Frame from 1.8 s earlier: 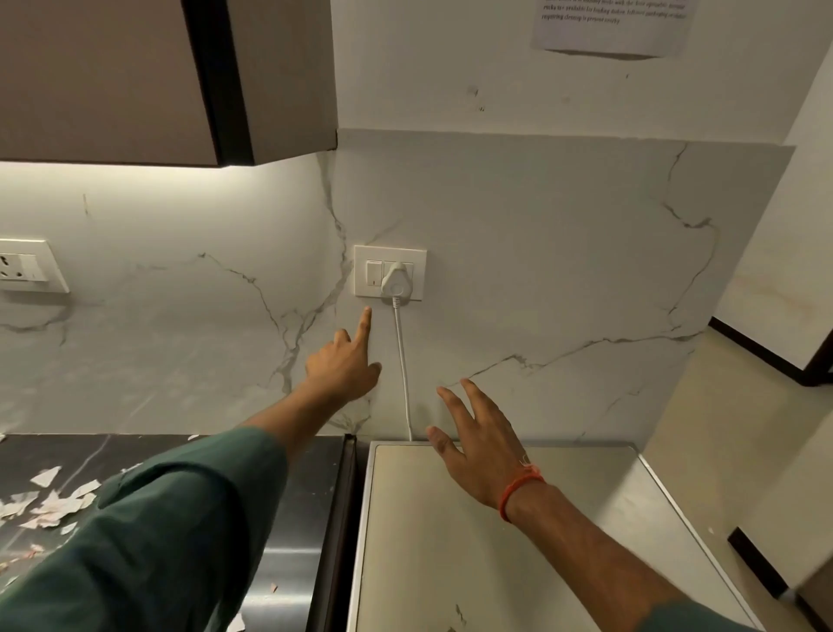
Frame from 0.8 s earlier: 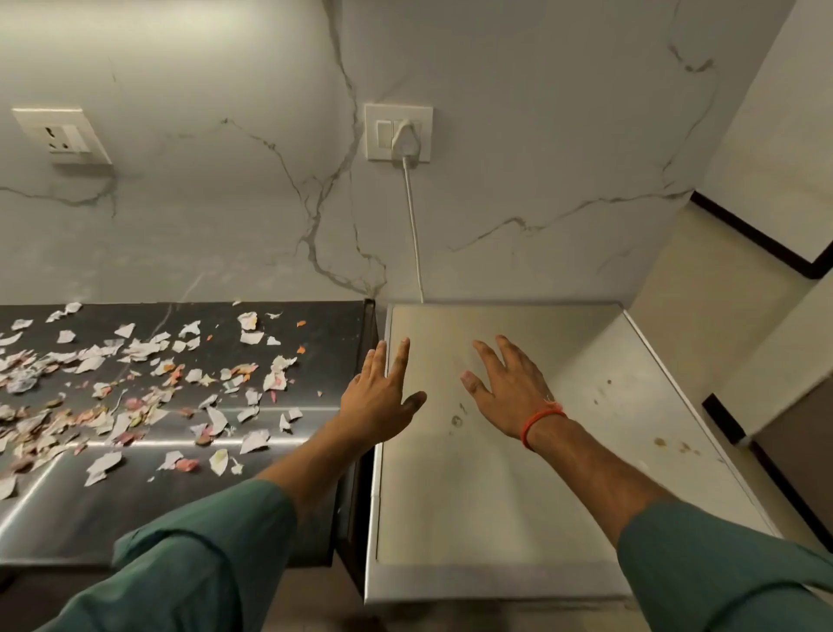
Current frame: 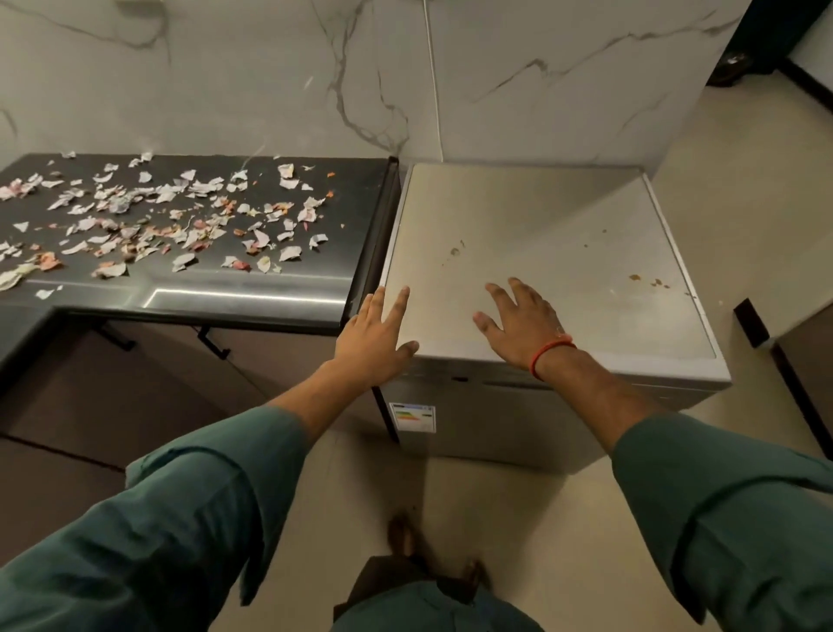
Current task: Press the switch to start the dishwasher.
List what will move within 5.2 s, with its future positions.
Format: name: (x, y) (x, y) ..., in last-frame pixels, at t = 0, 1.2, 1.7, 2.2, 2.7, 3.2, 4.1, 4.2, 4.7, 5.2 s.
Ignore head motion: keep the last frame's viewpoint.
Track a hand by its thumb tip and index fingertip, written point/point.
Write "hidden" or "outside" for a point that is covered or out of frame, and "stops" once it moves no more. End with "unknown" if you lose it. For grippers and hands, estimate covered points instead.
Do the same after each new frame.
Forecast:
left hand: (415, 342)/(403, 284) (402, 388)/(405, 418) (402, 380)/(407, 403) (403, 375)/(402, 391) (406, 378)/(410, 401) (419, 388)/(425, 415) (417, 378)/(424, 402) (417, 377)/(422, 401) (417, 379)/(422, 399) (419, 383)/(422, 392)
right hand: (479, 313)/(492, 284) (451, 452)/(453, 434) (465, 433)/(471, 415) (465, 439)/(472, 422) (464, 442)/(470, 425) (469, 442)/(477, 424) stops

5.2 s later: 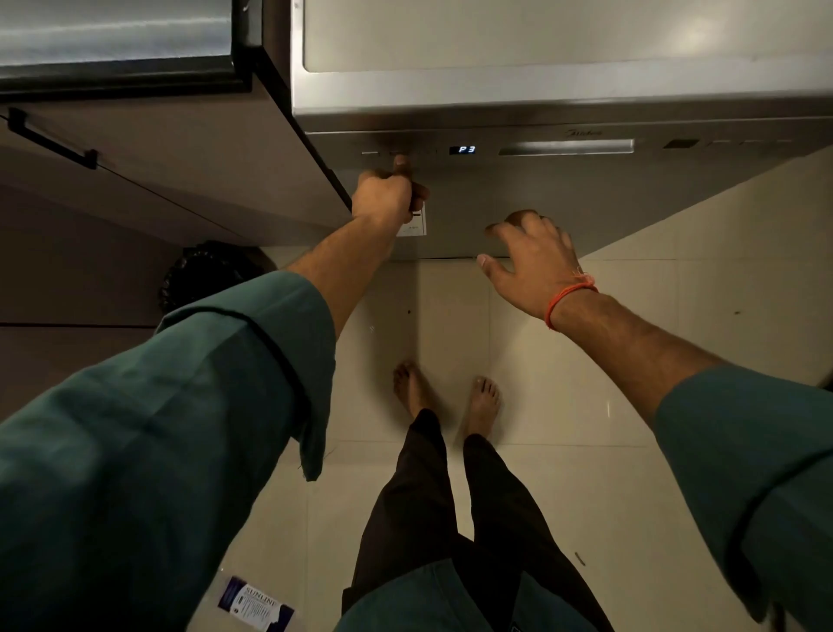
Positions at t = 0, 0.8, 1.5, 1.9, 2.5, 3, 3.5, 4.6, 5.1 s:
left hand: (397, 169)/(404, 183) (397, 151)/(414, 192) (398, 163)/(392, 180) (398, 164)/(410, 200) (477, 177)/(491, 224) (549, 193)/(556, 224) (578, 216)/(583, 234) (588, 203)/(593, 221) (560, 214)/(569, 230)
right hand: (482, 255)/(492, 229) (492, 265)/(501, 239) (492, 262)/(502, 236) (491, 257)/(501, 226) (556, 240)/(572, 211) (699, 213)/(727, 186) (716, 190)/(768, 154) (683, 197)/(778, 146) (691, 198)/(781, 138)

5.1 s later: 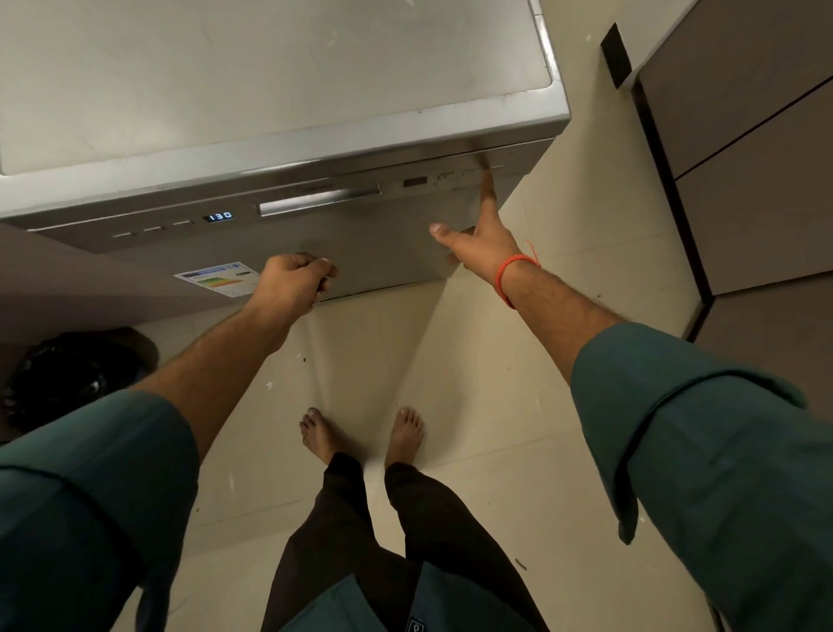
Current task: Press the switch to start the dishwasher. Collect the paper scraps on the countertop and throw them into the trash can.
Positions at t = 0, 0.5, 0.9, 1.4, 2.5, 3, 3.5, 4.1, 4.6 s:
left hand: (327, 259)/(340, 272) (288, 276)/(301, 293) (261, 307)/(249, 287) (250, 331)/(190, 261) outside outside outside outside outside
right hand: (429, 227)/(487, 167) (413, 229)/(464, 176) (393, 259)/(432, 190) (345, 280)/(367, 194) outside outside outside outside outside

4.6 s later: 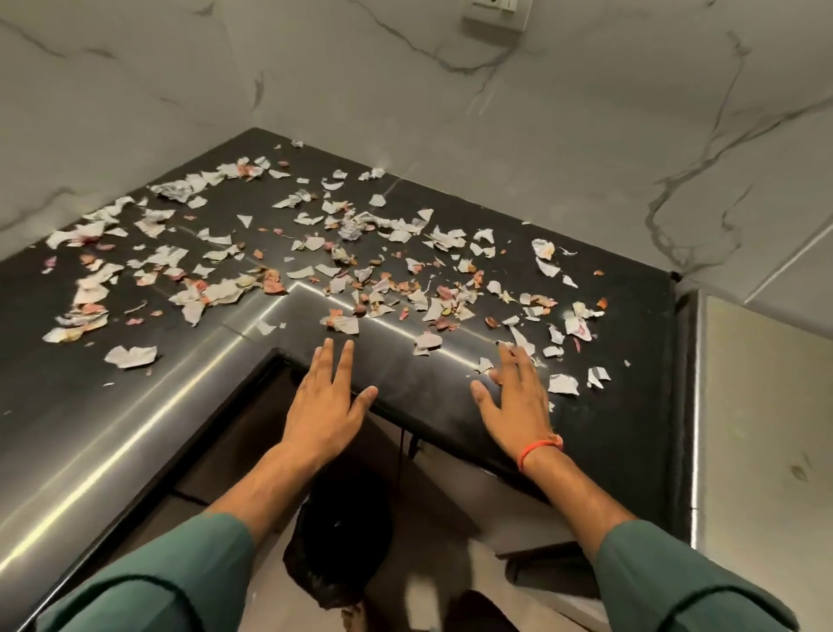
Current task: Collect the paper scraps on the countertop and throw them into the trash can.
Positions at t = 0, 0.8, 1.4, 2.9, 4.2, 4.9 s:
pile of torn paper scraps: (440, 297) (424, 308) (401, 316) (408, 314) (406, 320) (402, 314)
left hand: (373, 384)/(344, 337) (374, 355)/(344, 307) (420, 357)/(384, 295) (414, 315)/(385, 281) (411, 318)/(385, 281) (411, 318)/(382, 287)
right hand: (477, 381)/(503, 344) (483, 321)/(508, 300) (430, 287)/(437, 261) (616, 296)/(631, 292) (535, 292)/(556, 280) (531, 258)/(541, 244)

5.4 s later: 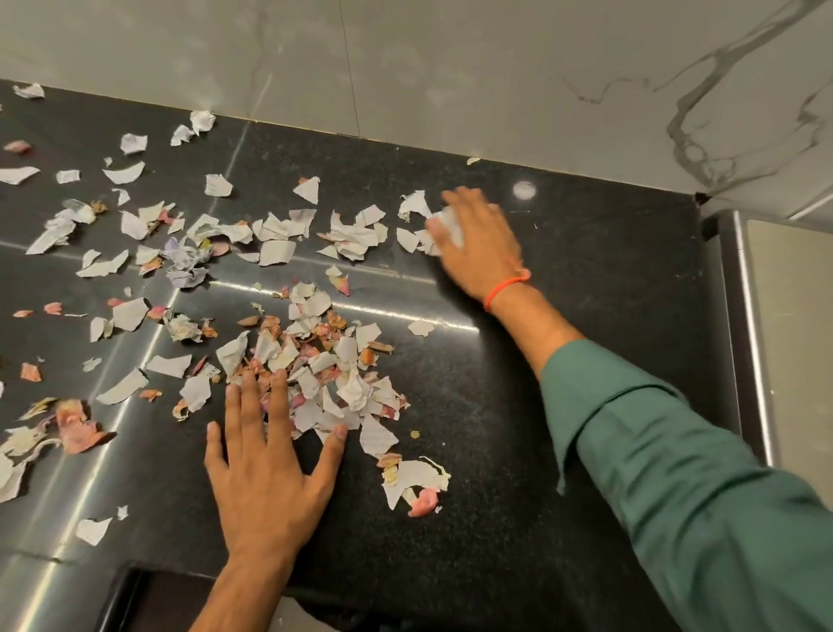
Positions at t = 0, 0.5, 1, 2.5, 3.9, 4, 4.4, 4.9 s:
pile of torn paper scraps: (325, 365) (320, 356) (320, 348) (306, 358) (301, 340) (294, 344) (303, 343) (306, 345)
left hand: (338, 427)/(273, 372) (337, 426)/(271, 370) (338, 425)/(274, 370) (335, 426)/(268, 369) (371, 358)/(284, 313) (364, 360)/(287, 315) (501, 544)/(502, 486) (413, 435)/(394, 374)
right hand: (433, 219)/(446, 205) (428, 198)/(435, 183) (318, 276)/(318, 237) (343, 290)/(338, 264) (371, 300)/(367, 278) (370, 299)/(365, 278) (371, 296)/(368, 278) (376, 293)/(370, 274)

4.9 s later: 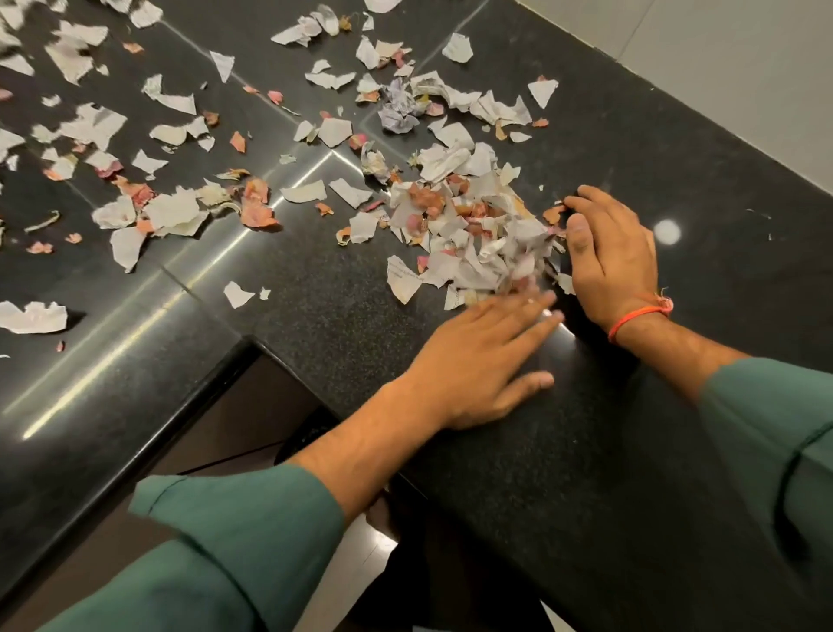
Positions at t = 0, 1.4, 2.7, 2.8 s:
pile of torn paper scraps: (479, 235) (470, 218) hidden hidden
left hand: (545, 369)/(550, 306) (459, 215)/(389, 162) unknown
right hand: (581, 214)/(570, 199) (539, 237)/(558, 187) unknown

